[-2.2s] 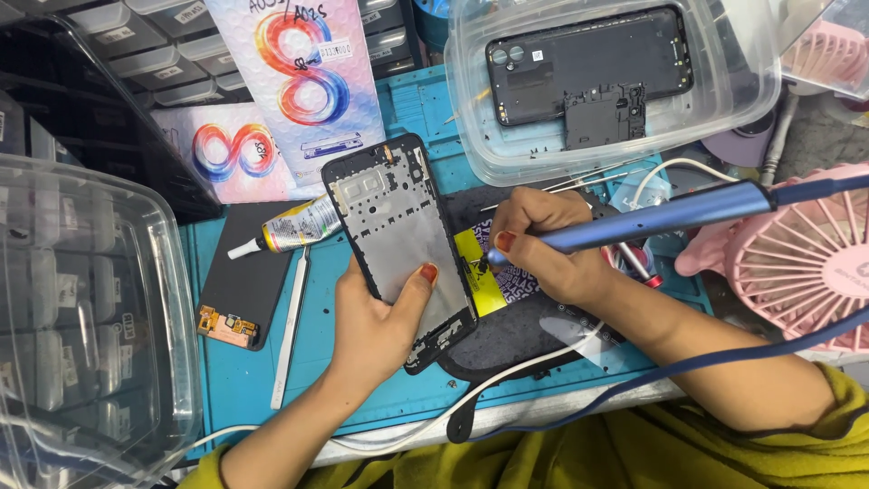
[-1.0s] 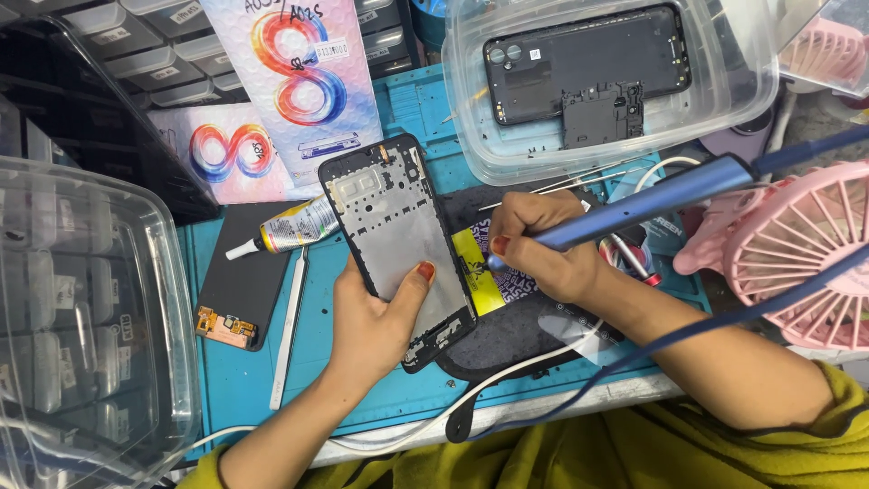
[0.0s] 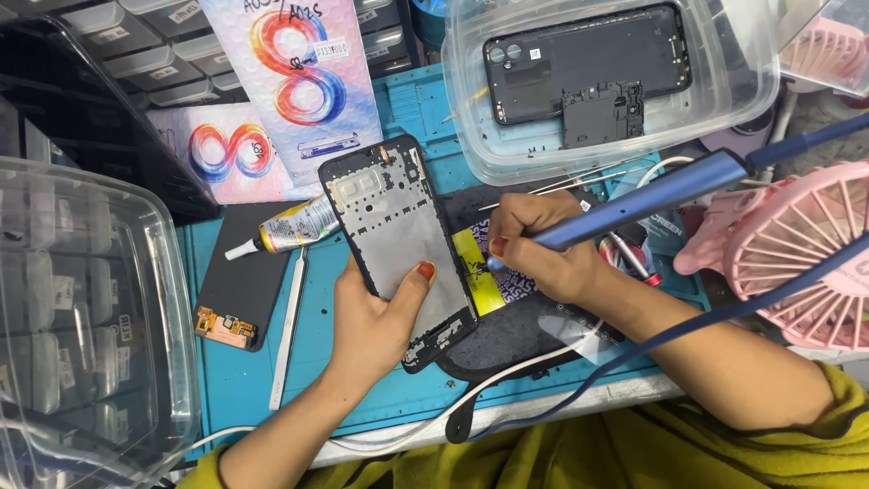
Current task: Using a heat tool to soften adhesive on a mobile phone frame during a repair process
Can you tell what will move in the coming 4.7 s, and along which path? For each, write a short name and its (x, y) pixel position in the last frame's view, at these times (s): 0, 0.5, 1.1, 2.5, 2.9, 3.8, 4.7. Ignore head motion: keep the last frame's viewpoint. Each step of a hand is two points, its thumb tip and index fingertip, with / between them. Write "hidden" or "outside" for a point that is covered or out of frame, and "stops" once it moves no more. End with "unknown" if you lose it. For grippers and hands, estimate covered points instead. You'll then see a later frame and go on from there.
black and silver phone frame: (398, 251) (398, 251) (398, 251) (363, 203) stops
left hand: (424, 262)/(416, 252) (422, 262)/(412, 252) (423, 262)/(413, 249) (411, 224)/(403, 224) (408, 226)/(402, 220) (410, 220)/(396, 216) (407, 221)/(394, 214)
right hand: (488, 242)/(509, 259) (490, 245)/(506, 260) (488, 246)/(507, 262) (492, 212)/(504, 233) (493, 210)/(505, 233) (489, 216)/(504, 238) (487, 215)/(501, 240)

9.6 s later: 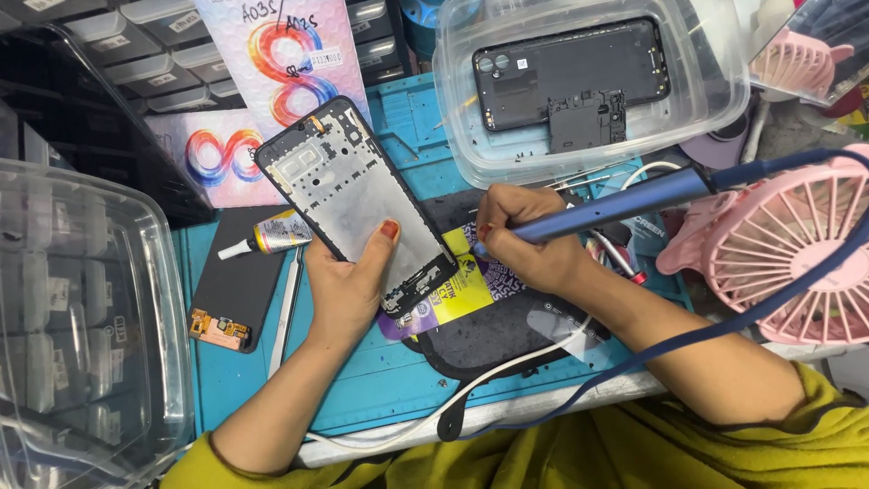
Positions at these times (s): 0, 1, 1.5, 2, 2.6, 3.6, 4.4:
black and silver phone frame: (356, 205) (355, 205) (356, 206) (357, 206) (325, 218) (299, 200) (230, 276)
blue corded pen-shaped heat tool: (593, 215) (593, 218) (590, 218) (615, 240) (532, 323) (572, 311) (537, 346)
left hand: (399, 222)/(383, 213) (395, 218)/(377, 206) (396, 220)/(378, 209) (395, 216)/(381, 209) (377, 246)/(373, 231) (381, 257)/(401, 223) (376, 279)/(360, 240)
right hand: (480, 231)/(494, 244) (481, 225)/(490, 243) (477, 230)/(489, 245) (491, 214)/(489, 236) (441, 262)/(443, 226) (464, 251)/(478, 216) (458, 310)/(492, 284)

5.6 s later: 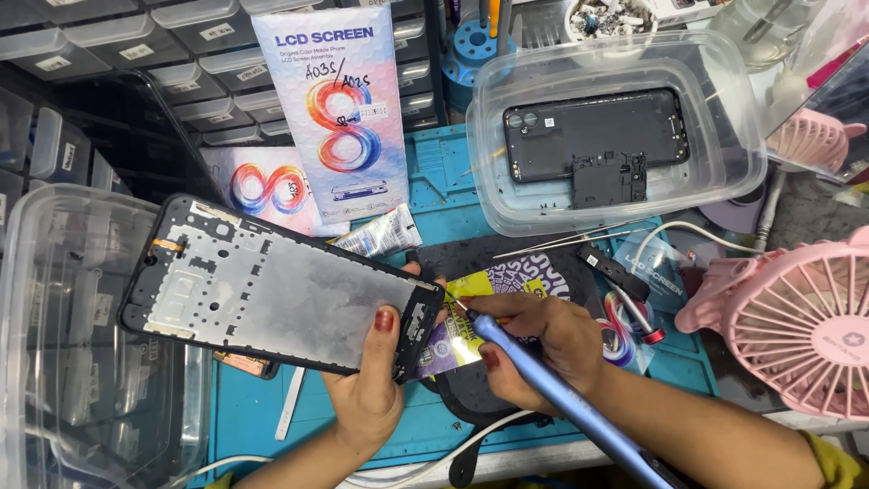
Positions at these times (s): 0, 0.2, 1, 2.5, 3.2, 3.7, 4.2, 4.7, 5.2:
black and silver phone frame: (282, 296) (279, 298) (414, 240) (467, 242) (467, 240) (463, 238) stops
blue corded pen-shaped heat tool: (563, 398) (565, 397) (646, 321) (625, 413) stops
left hand: (396, 317)/(383, 272) (393, 319)/(353, 267) (455, 307)/(455, 295) (462, 315)/(461, 261) (462, 313)/(461, 271) (464, 313)/(461, 260) (465, 313)/(459, 275) stops
right hand: (481, 353)/(514, 330) (482, 351)/(519, 330) (538, 263)/(563, 238) (540, 377)/(555, 357) (542, 373)/(556, 358) (544, 374)/(563, 359) stops

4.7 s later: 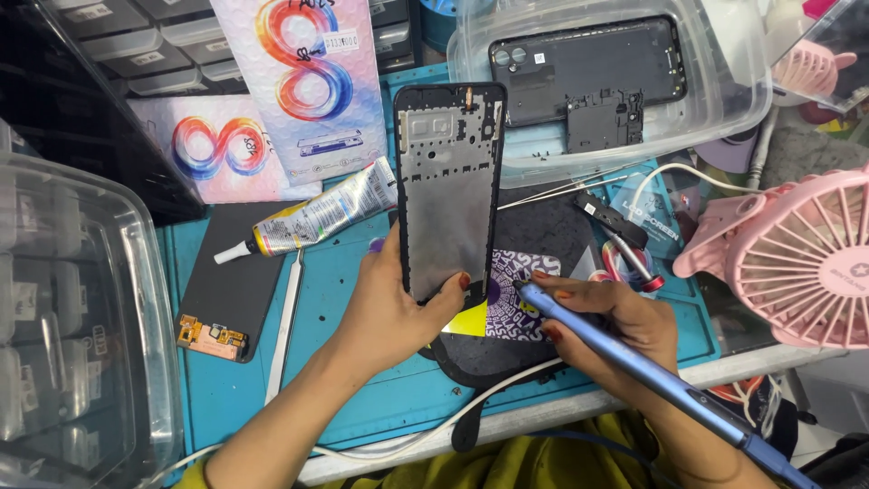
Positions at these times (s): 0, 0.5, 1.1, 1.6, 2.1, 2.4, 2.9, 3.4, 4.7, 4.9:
black and silver phone frame: (448, 194) (449, 195) (442, 195) (418, 205) (412, 205) stops
blue corded pen-shaped heat tool: (634, 361) (632, 363) (626, 369) (580, 402) (565, 415) (567, 418) (566, 415) stops
left hand: (459, 278)/(448, 238) (460, 276)/(452, 234) (460, 274)/(447, 228) (456, 281)/(426, 238) stops
right hand: (543, 333)/(565, 311) (543, 333)/(567, 311) (540, 334)/(559, 317) (511, 345)/(531, 332) (507, 363)/(527, 352) (508, 367)/(533, 360) (509, 364)/(537, 354) stops

